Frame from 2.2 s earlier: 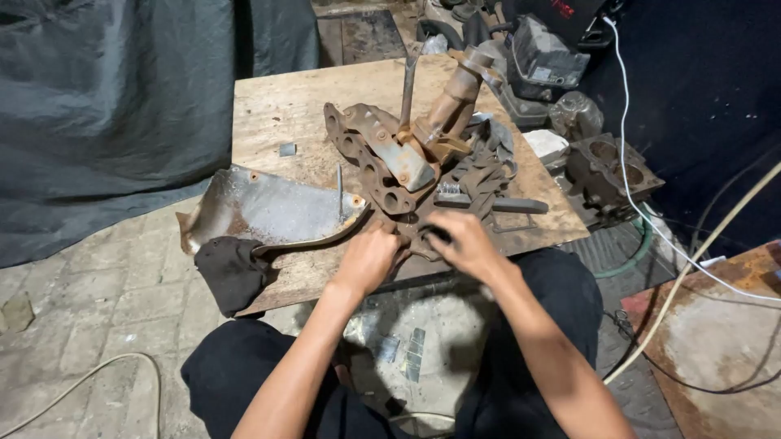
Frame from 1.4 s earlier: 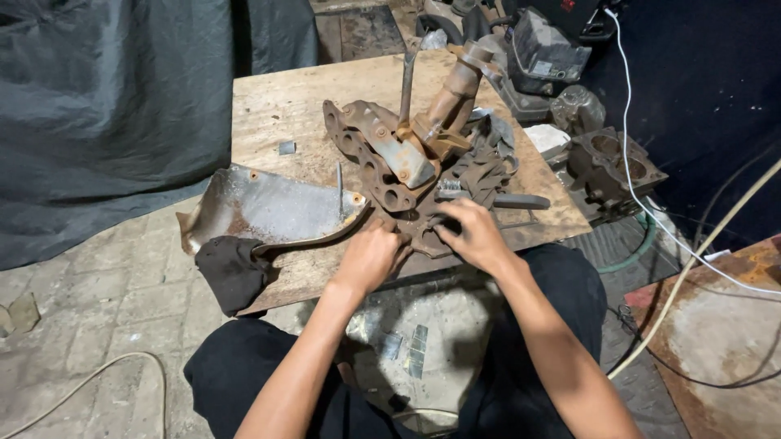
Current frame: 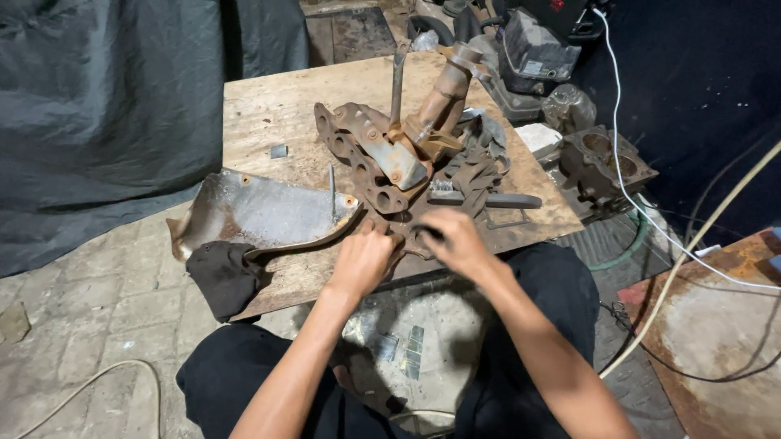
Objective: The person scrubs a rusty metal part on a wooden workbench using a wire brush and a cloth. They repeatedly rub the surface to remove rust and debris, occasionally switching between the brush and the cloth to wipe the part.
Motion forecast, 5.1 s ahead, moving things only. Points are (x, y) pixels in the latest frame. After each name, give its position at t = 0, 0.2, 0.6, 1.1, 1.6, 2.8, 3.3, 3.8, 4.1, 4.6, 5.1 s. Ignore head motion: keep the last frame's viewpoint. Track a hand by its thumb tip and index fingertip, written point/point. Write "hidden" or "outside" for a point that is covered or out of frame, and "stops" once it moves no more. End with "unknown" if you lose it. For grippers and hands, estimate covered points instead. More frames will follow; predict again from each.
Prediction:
small dark abrasive pad: (427, 232) (440, 220) (436, 226) (430, 230) (436, 227) (480, 206) (446, 207) (450, 204) (443, 208) (443, 210) (435, 213)
right hand: (422, 233)/(415, 223) (434, 223)/(428, 210) (430, 226)/(425, 217) (424, 229)/(417, 222) (429, 229)/(424, 217) (467, 210)/(464, 198) (438, 219)/(432, 204) (441, 223)/(440, 194) (433, 223)/(431, 207) (431, 217)/(436, 209) (420, 224)/(428, 217)

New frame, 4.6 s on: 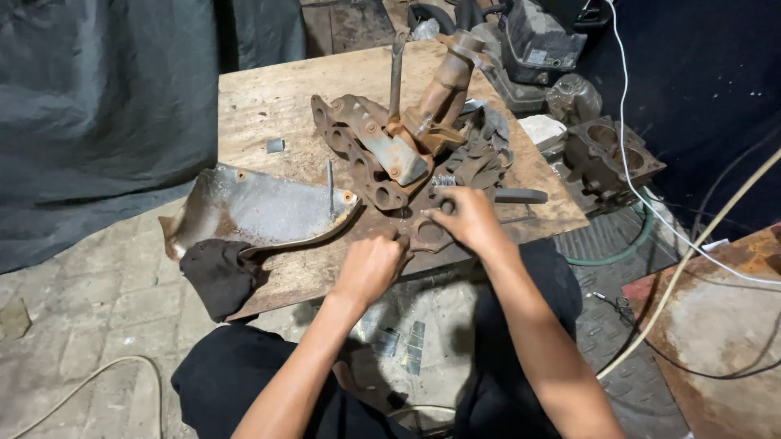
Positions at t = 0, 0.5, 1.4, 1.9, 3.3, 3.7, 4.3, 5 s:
left hand: (405, 254)/(401, 249) (405, 255)/(399, 253) (388, 253)/(381, 253) (397, 257)/(395, 253) (391, 258)/(383, 252) (392, 256)/(382, 251) (392, 254)/(387, 253) (389, 259)/(380, 255)
right hand: (434, 213)/(438, 205) (422, 220)/(430, 213) (433, 222)/(442, 216) (420, 230)/(430, 222) (424, 225)/(431, 219) (421, 225)/(427, 220) (429, 224)/(437, 218) (427, 229)/(435, 221)

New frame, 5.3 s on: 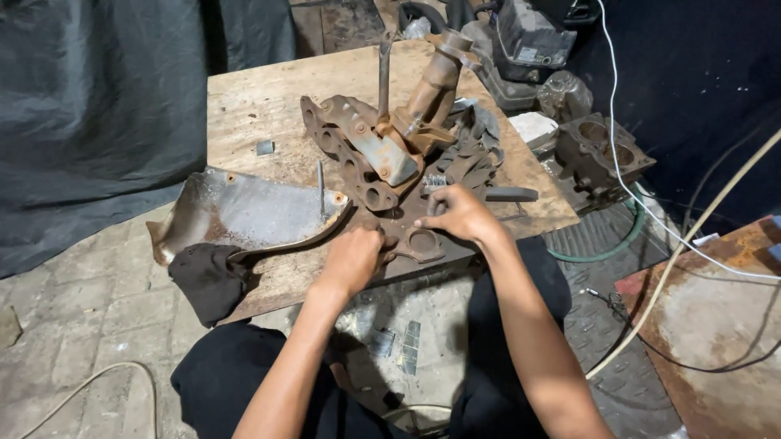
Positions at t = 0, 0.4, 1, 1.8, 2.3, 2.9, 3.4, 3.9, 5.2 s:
small dark abrasive pad: (437, 207) (440, 206) (432, 212) (428, 215) (430, 214) (433, 212) (442, 214) (431, 222) (452, 210)
flat rusty bracket with ring opening: (412, 245) (412, 245) (410, 247) (401, 250) (401, 247) (406, 247) (407, 245) (403, 248) (408, 168)
left hand: (380, 256)/(376, 254) (374, 251)/(375, 252) (387, 253)/(383, 251) (378, 253)/(377, 256) (381, 256)/(378, 256) (379, 251)/(380, 252) (377, 249)/(383, 253) (378, 248)/(383, 254) (403, 269)/(397, 237)
right hand: (423, 225)/(431, 218) (423, 224)/(431, 218) (416, 225)/(423, 220) (415, 227)/(417, 221) (420, 227)/(419, 219) (424, 224)/(425, 221) (432, 225)/(436, 227) (423, 229)/(432, 232) (446, 216)/(439, 197)

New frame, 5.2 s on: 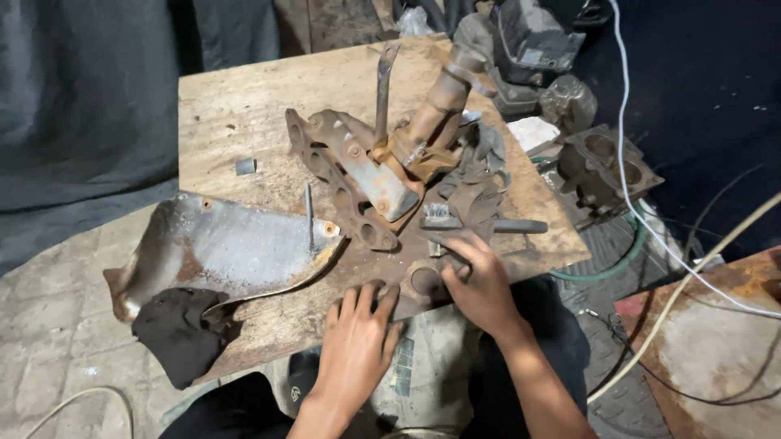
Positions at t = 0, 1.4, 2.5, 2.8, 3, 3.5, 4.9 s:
small dark abrasive pad: (454, 260) (513, 284) hidden hidden (544, 305) (509, 263) (439, 251)
flat rusty bracket with ring opening: (414, 289) (421, 338) (474, 346) (496, 349) (496, 349) (442, 288) (425, 268)
right hand: (448, 268)/(439, 245) (507, 304)/(512, 293) (601, 390)/(597, 377) (586, 400)/(581, 382) (542, 344)/(541, 327) (494, 271)/(495, 249) (434, 255)/(422, 243)

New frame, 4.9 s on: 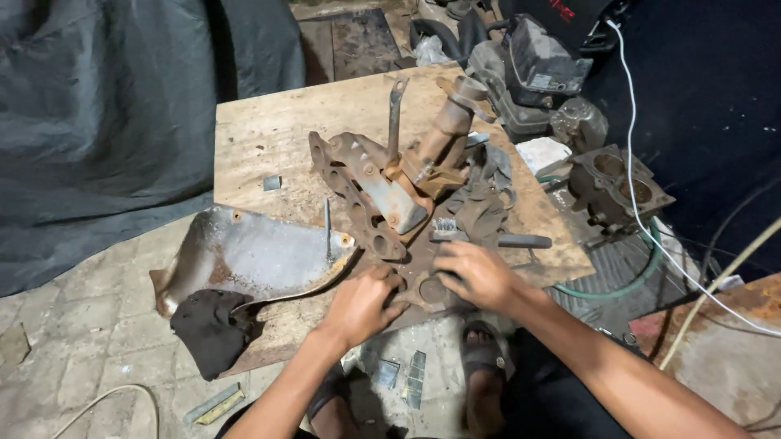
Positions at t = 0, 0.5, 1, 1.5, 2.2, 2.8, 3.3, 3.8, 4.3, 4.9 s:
small dark abrasive pad: (447, 273) (432, 285) (438, 282) (423, 293) (432, 282) (436, 277) (428, 292) (434, 282) (419, 295) (419, 295)
flat rusty bracket with ring opening: (420, 294) (417, 280) (412, 283) (387, 287) (390, 285) (404, 289) (397, 308) (393, 312) (383, 309) (374, 308)
left hand: (401, 306)/(393, 293) (404, 308)/(395, 298) (396, 307)/(391, 289) (394, 305)/(392, 287) (398, 308)/(391, 291) (404, 308)/(394, 300) (397, 297)/(392, 290) (395, 294)/(389, 287) (395, 297)/(391, 286) (389, 298)/(394, 272)
right hand: (441, 278)/(430, 266) (428, 280)/(419, 272) (434, 280)/(425, 272) (433, 289)/(423, 288) (433, 277)/(423, 278) (429, 280)/(423, 276) (431, 298)/(421, 291) (435, 288)/(427, 283) (426, 303)/(416, 298) (427, 305)/(419, 300)

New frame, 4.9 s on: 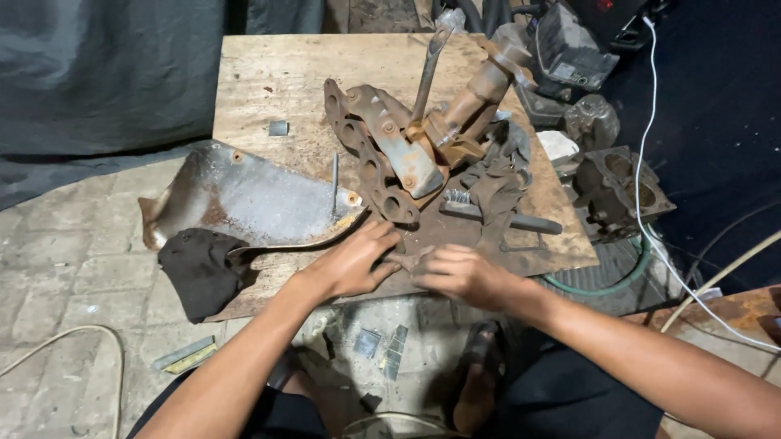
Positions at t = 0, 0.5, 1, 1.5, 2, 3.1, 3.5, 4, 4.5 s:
flat rusty bracket with ring opening: (405, 263) (413, 269) (408, 266) (408, 267) (416, 277) stops
left hand: (394, 267)/(401, 242) (395, 266)/(397, 251) (397, 265)/(396, 255) (393, 269)/(397, 257) (398, 270)/(395, 264) (398, 265)/(397, 257) stops

